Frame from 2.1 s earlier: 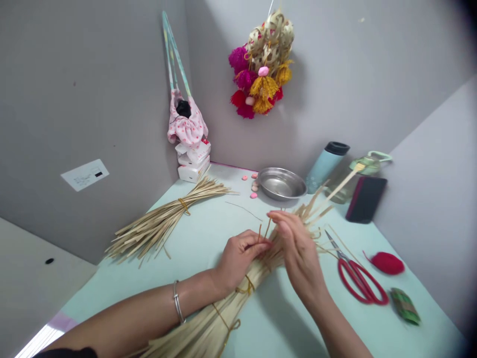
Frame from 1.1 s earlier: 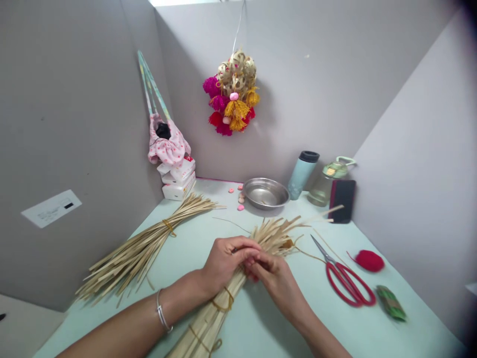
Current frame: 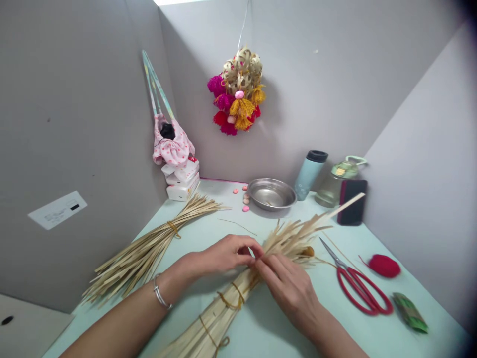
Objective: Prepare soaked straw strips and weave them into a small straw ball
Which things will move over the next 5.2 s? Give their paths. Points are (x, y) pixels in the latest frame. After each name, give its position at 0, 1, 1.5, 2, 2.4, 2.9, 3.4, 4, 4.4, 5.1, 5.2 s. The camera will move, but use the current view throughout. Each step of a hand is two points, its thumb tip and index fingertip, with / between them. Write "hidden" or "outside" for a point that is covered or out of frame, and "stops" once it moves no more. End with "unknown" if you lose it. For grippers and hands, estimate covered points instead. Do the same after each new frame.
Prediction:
large tied straw bundle: (238, 288) (237, 297) (238, 299) (237, 294) (238, 297) (236, 295) (232, 287) (232, 293) (234, 297) stops
yellow yarn tie: (256, 261) (258, 271) (258, 273) (259, 266) (264, 275) (255, 270) (248, 267) (248, 274) (250, 280) (250, 278) (246, 269)
left hand: (256, 261)/(264, 262) (262, 279)/(256, 269) (259, 267)/(258, 261) (263, 255)/(264, 250) (266, 269)/(268, 263) (259, 270)/(266, 267) (244, 242)/(240, 247) (253, 236)/(238, 245) (247, 238)/(232, 246) (250, 265)/(247, 273) (248, 263)/(245, 272)
right hand: (263, 269)/(251, 266) (263, 260)/(257, 259) (263, 257)/(263, 262) (262, 258)/(268, 267) (261, 268)/(270, 273) (265, 273)/(254, 262) (270, 281)/(272, 296) (260, 265)/(272, 294) (268, 277)/(284, 306) (264, 250)/(260, 249) (253, 264)/(250, 266)

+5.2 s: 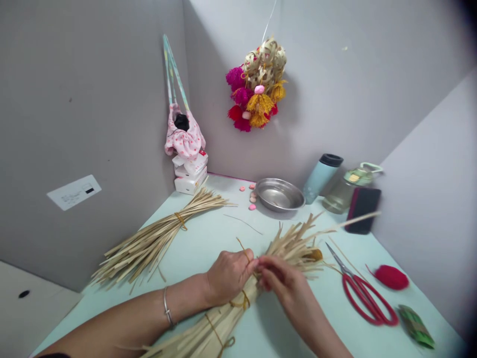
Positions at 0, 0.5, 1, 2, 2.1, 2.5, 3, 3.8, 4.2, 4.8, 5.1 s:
large tied straw bundle: (242, 294) (241, 291) (242, 290) (241, 290) (241, 289) (240, 289) (240, 288) (248, 274) (251, 272) stops
yellow yarn tie: (254, 266) (252, 259) (253, 263) (253, 263) (253, 263) (254, 262) (256, 269) (266, 243) (269, 236) (274, 231) (277, 233)
left hand: (256, 261)/(251, 270) (250, 241)/(242, 256) (246, 240)/(246, 250) (259, 261)/(262, 262) (258, 262)/(260, 262) (251, 262)/(251, 262) (248, 260)/(247, 260) (260, 245)/(266, 277) (258, 241)/(265, 279) (257, 247)/(271, 267) (260, 252)/(273, 269)
right hand: (263, 263)/(258, 265) (253, 258)/(253, 267) (252, 268)/(254, 276) (262, 266)/(251, 259) (262, 267)/(251, 257) (263, 264)/(256, 262) (271, 278)/(262, 281) (256, 237)/(242, 242) (260, 228)/(259, 231) (269, 234)/(254, 239) (271, 231)/(259, 236)

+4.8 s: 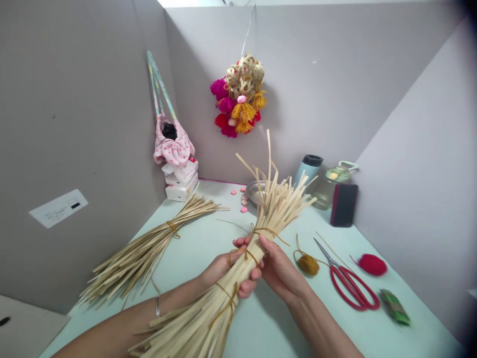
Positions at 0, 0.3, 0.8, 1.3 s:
large tied straw bundle: (242, 268) (245, 270) (244, 274) (248, 279)
right hand: (258, 235)/(245, 241) (260, 231)/(250, 238) (260, 233)/(250, 236) (258, 235)/(258, 238)

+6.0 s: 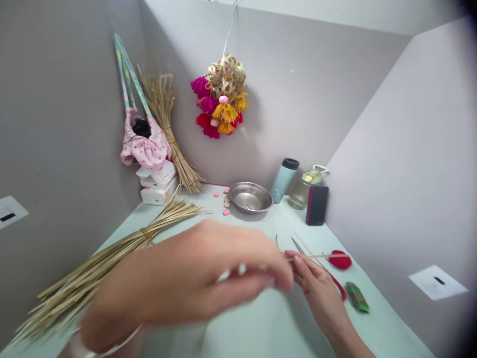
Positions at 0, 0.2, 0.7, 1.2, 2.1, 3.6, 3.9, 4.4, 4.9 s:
long straw strip: (302, 256) (280, 267) (202, 221) hidden hidden hidden hidden hidden hidden
thin straw strip: (306, 248) (306, 248) (306, 248) (304, 244) (276, 196) (263, 241) (268, 213) (272, 220) (271, 222)
left hand: (280, 266)/(292, 278) (286, 268)/(280, 263) (224, 215)/(228, 218) (167, 192)/(168, 188) (253, 192)/(253, 196) (262, 235)/(262, 241) (260, 207)/(258, 214) (265, 215)/(261, 222) (264, 220)/(259, 226)
right hand: (295, 255)/(284, 253) (292, 258)/(282, 257) (333, 247)/(324, 250) (314, 247)/(318, 255) (302, 196)/(300, 196) (276, 238)/(266, 232) (267, 229)/(273, 195) (270, 229)/(266, 207) (270, 233)/(263, 212)

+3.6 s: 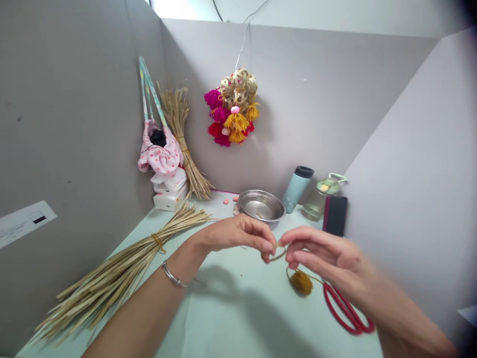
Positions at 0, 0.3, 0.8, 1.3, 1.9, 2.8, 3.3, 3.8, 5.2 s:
thin straw strip: (277, 256) (282, 225) (287, 233) (285, 235) (284, 249) (281, 245) (282, 246) (284, 244) (282, 237)
left hand: (277, 250)/(276, 255) (274, 219)/(271, 226) (279, 227)/(275, 234) (278, 232)/(273, 239) (281, 245)/(274, 251) (283, 244)/(273, 247) (282, 240)/(274, 242) (283, 234)/(280, 246) (282, 233)/(279, 241)
right hand: (292, 253)/(280, 246) (282, 243)/(287, 206) (285, 243)/(280, 219) (284, 248)/(277, 224) (295, 245)/(276, 233) (294, 239)/(280, 238) (297, 240)/(280, 237) (303, 243)/(283, 239) (289, 235)/(286, 225)

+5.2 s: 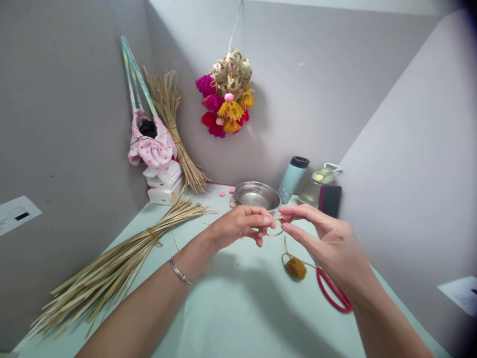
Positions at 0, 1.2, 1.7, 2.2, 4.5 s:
thin straw strip: (277, 226) (283, 217) (284, 218) (285, 216) (248, 273)
left hand: (276, 221)/(273, 230) (278, 213)/(277, 219) (277, 212)/(277, 218) (276, 212)/(275, 218) (244, 266)/(243, 272)
right hand: (283, 223)/(280, 214) (278, 221)/(280, 207) (279, 221)/(281, 207) (282, 221)/(281, 209) (374, 279)/(360, 261)

